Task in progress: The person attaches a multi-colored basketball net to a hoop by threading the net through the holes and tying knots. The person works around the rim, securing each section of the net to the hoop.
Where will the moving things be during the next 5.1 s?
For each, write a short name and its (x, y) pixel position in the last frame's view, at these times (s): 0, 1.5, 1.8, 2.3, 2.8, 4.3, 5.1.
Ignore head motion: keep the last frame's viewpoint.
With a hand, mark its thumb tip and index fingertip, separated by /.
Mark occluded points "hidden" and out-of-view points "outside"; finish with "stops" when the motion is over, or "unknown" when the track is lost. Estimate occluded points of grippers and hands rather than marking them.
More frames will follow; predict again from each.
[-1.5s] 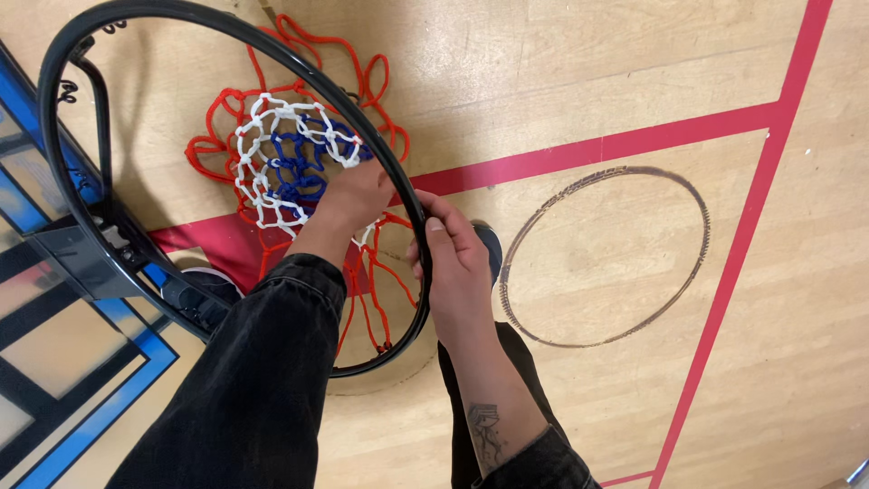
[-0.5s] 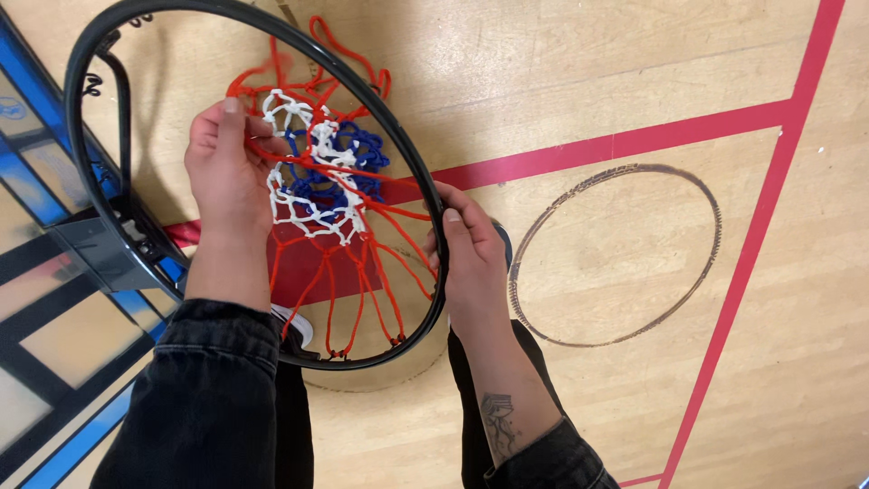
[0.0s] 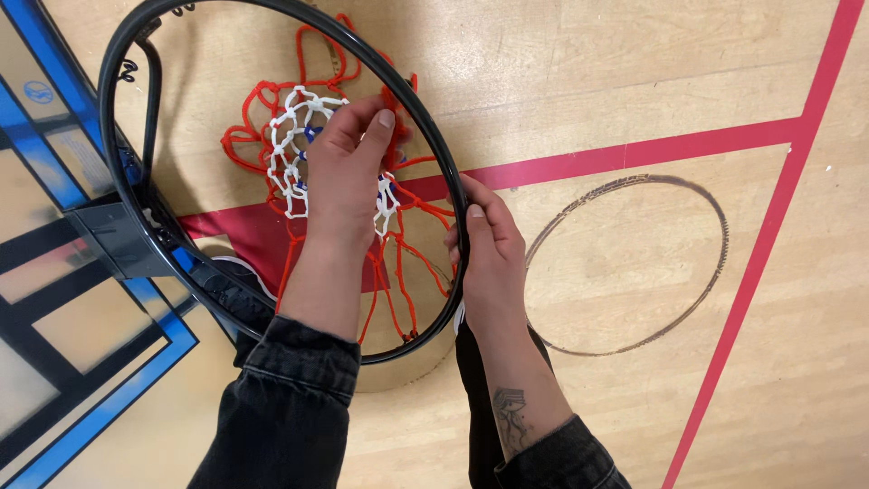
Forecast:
red, white and blue basketball net: (319, 170) (357, 160) (359, 153) (305, 157) (291, 157) (319, 165) (302, 158)
left hand: (386, 113)/(389, 101) (419, 107)/(402, 92) (398, 122)/(390, 109) (418, 117)/(397, 94) (413, 120)/(420, 120) (395, 187)/(391, 189) (360, 172)/(358, 155)
right hand: (475, 207)/(457, 177) (455, 234)/(468, 183) (484, 237)/(488, 176) (446, 191)/(429, 125) (458, 140)/(442, 132) (421, 130)/(420, 131) (425, 136)/(427, 136)

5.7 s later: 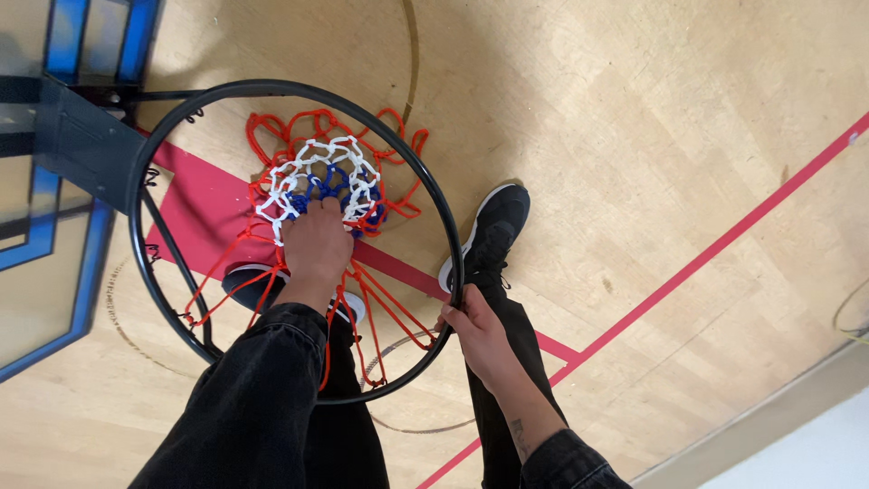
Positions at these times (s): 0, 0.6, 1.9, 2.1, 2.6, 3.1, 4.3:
red, white and blue basketball net: (326, 197) (324, 201) (325, 218) (324, 216) (331, 226) (344, 222) (366, 225)
left hand: (342, 231)/(332, 215) (340, 235)/(324, 242) (396, 193)/(401, 193) (395, 231)/(384, 198) (438, 281)/(433, 244) (448, 281)/(439, 251) (449, 304)/(439, 267)
right hand: (446, 309)/(445, 308) (447, 308)/(444, 308) (447, 305)/(442, 298) (451, 303)/(444, 289) (469, 296)/(465, 272) (461, 297)/(460, 273) (467, 293)/(457, 281)

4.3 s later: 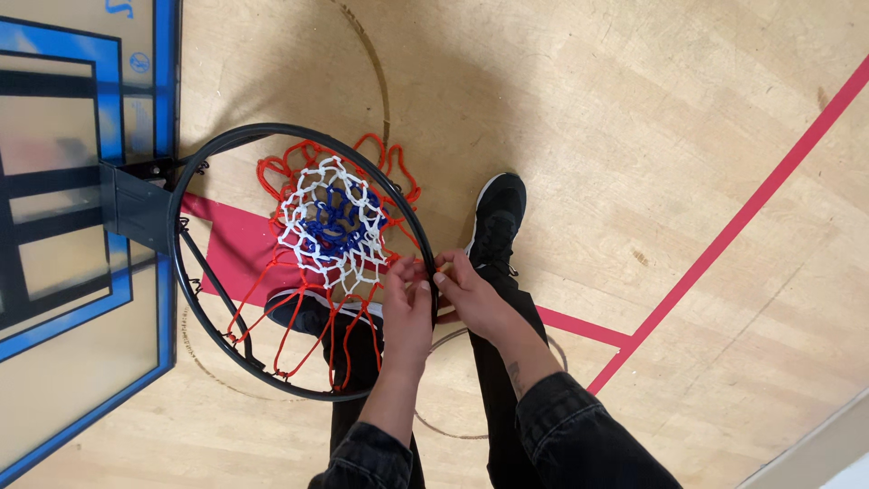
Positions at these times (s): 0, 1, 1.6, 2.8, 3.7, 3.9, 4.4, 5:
left hand: (424, 288)/(409, 256) (422, 268)/(430, 250) (424, 262)/(430, 248) (419, 266)/(422, 257) (422, 262)/(422, 264) (418, 266)/(417, 269) (418, 266)/(413, 274) (424, 267)/(417, 281)
right hand: (437, 275)/(429, 266) (431, 271)/(433, 270) (432, 268)/(434, 269) stops

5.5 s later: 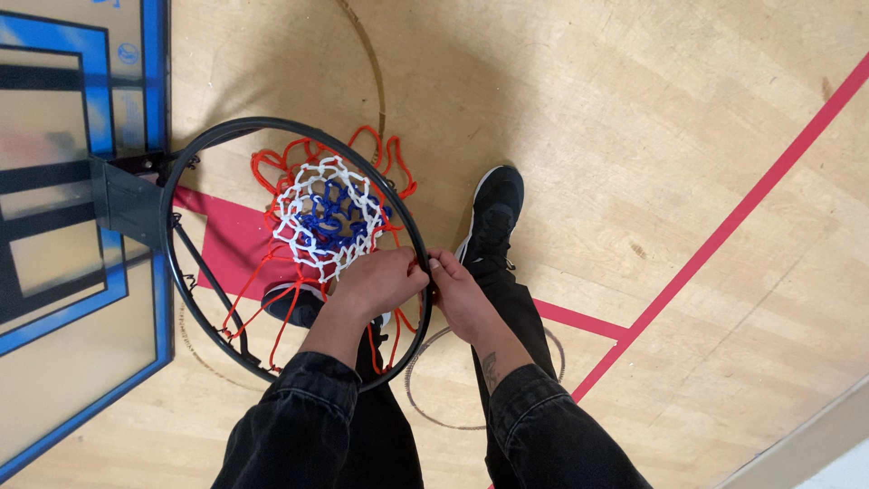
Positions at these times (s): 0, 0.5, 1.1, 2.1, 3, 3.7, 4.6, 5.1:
left hand: (417, 268)/(404, 278) (412, 272)/(406, 281) (411, 274)/(401, 286) (395, 273)/(398, 271) (351, 232)/(340, 209) (330, 240)/(291, 207) (386, 271)/(390, 262) (377, 275)/(366, 270)
right hand: (431, 262)/(417, 259) (430, 259)/(420, 271) (434, 254)/(424, 274) (442, 249)/(427, 262) stops

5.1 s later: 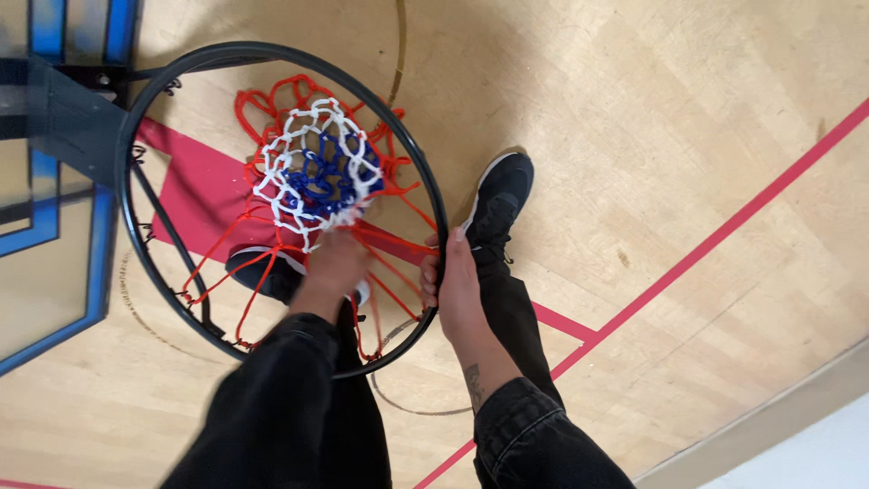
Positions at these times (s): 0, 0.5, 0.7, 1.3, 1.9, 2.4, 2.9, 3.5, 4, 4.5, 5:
red, white and blue basketball net: (320, 177) (319, 170) (320, 172) (317, 176) (342, 177) (311, 188) (300, 194) (290, 196) (289, 199) (279, 197) (280, 196)
left hand: (364, 251)/(351, 244) (356, 218)/(346, 229) (380, 202)/(373, 196) (392, 205)/(395, 187) (350, 137)/(360, 148) (391, 180)/(397, 171) (403, 183)/(402, 166) (411, 167)/(403, 146) (414, 165)/(410, 158) (413, 166)/(408, 157) (410, 179)/(406, 154)
right hand: (460, 230)/(428, 242) (456, 230)/(426, 244) (453, 229)/(425, 244) (452, 236)/(420, 246) (423, 242)/(432, 222) (422, 224)/(427, 214) (439, 177)/(429, 160) (437, 175)/(416, 149) (436, 167)/(418, 153) stops

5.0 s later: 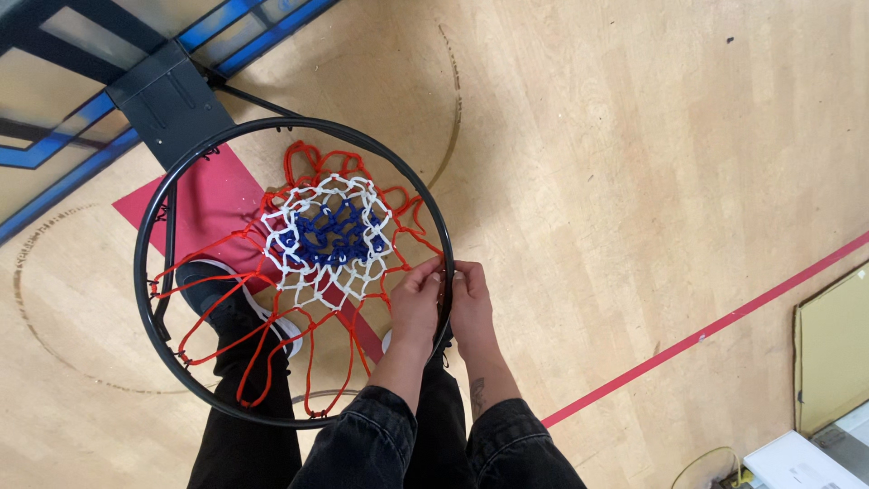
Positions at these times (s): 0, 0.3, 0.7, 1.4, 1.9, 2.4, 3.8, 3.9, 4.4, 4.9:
left hand: (435, 275)/(437, 257) (437, 277)/(443, 257) (443, 278)/(449, 261) (440, 261)/(443, 254) (443, 258)/(440, 257) (440, 256)/(440, 258) (441, 258)/(436, 277) (440, 262)/(434, 280) (440, 267)/(437, 285) (445, 268)/(432, 287)
right hand: (462, 276)/(450, 266) (460, 277)/(450, 266) (457, 268)/(450, 264) (456, 266)/(457, 265) (450, 256)/(447, 252) (449, 257)/(446, 253) (451, 258)/(438, 258) (449, 260)/(436, 263) (447, 264)/(434, 265) (451, 272)/(438, 264)

